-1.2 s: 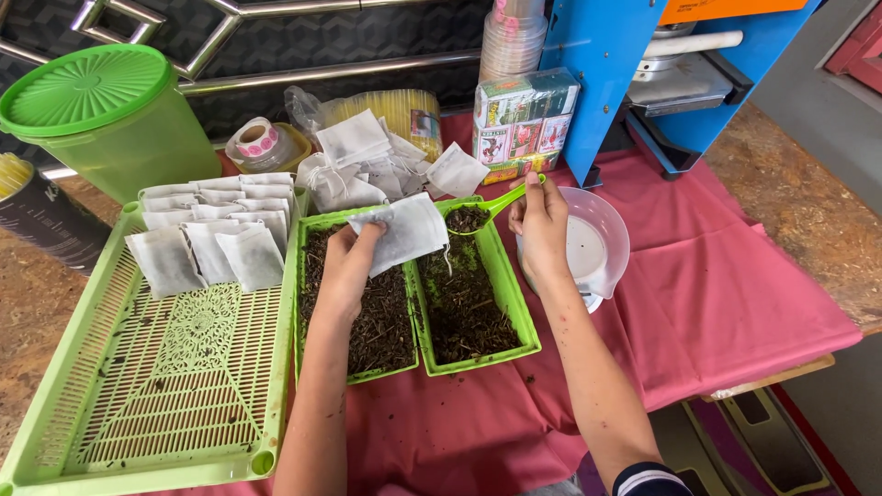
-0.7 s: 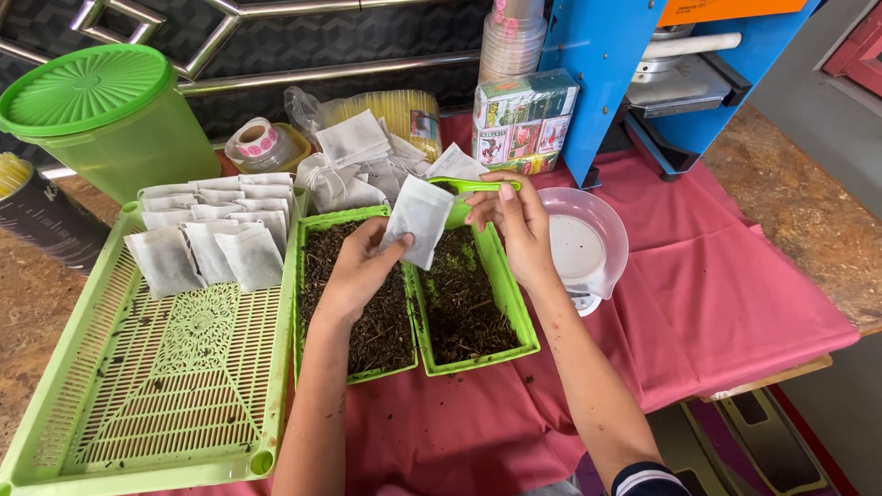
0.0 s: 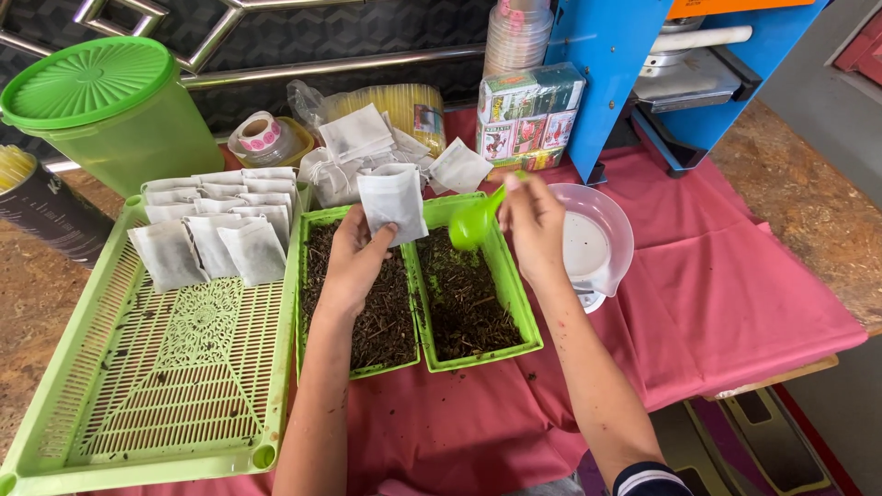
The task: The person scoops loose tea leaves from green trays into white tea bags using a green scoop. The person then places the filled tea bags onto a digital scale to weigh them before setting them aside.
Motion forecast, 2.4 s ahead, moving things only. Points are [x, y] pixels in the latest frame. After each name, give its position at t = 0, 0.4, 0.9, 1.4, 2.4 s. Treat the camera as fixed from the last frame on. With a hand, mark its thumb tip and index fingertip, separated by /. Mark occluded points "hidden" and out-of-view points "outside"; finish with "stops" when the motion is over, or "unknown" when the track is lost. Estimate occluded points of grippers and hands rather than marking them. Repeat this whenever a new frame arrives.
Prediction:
white tea bag: [393, 205] [410, 212] [435, 229] [437, 232] [414, 243]
green plastic scoop: [478, 218] [462, 276] [447, 284] stops
left hand: [394, 227]/[387, 207] [408, 234]/[406, 210] [400, 230]/[404, 219] [414, 233]/[416, 227] [405, 219]/[409, 215]
right hand: [514, 179]/[499, 175] [455, 216]/[450, 205] [458, 216]/[455, 218] [453, 219]/[447, 218] [427, 244]/[423, 237]

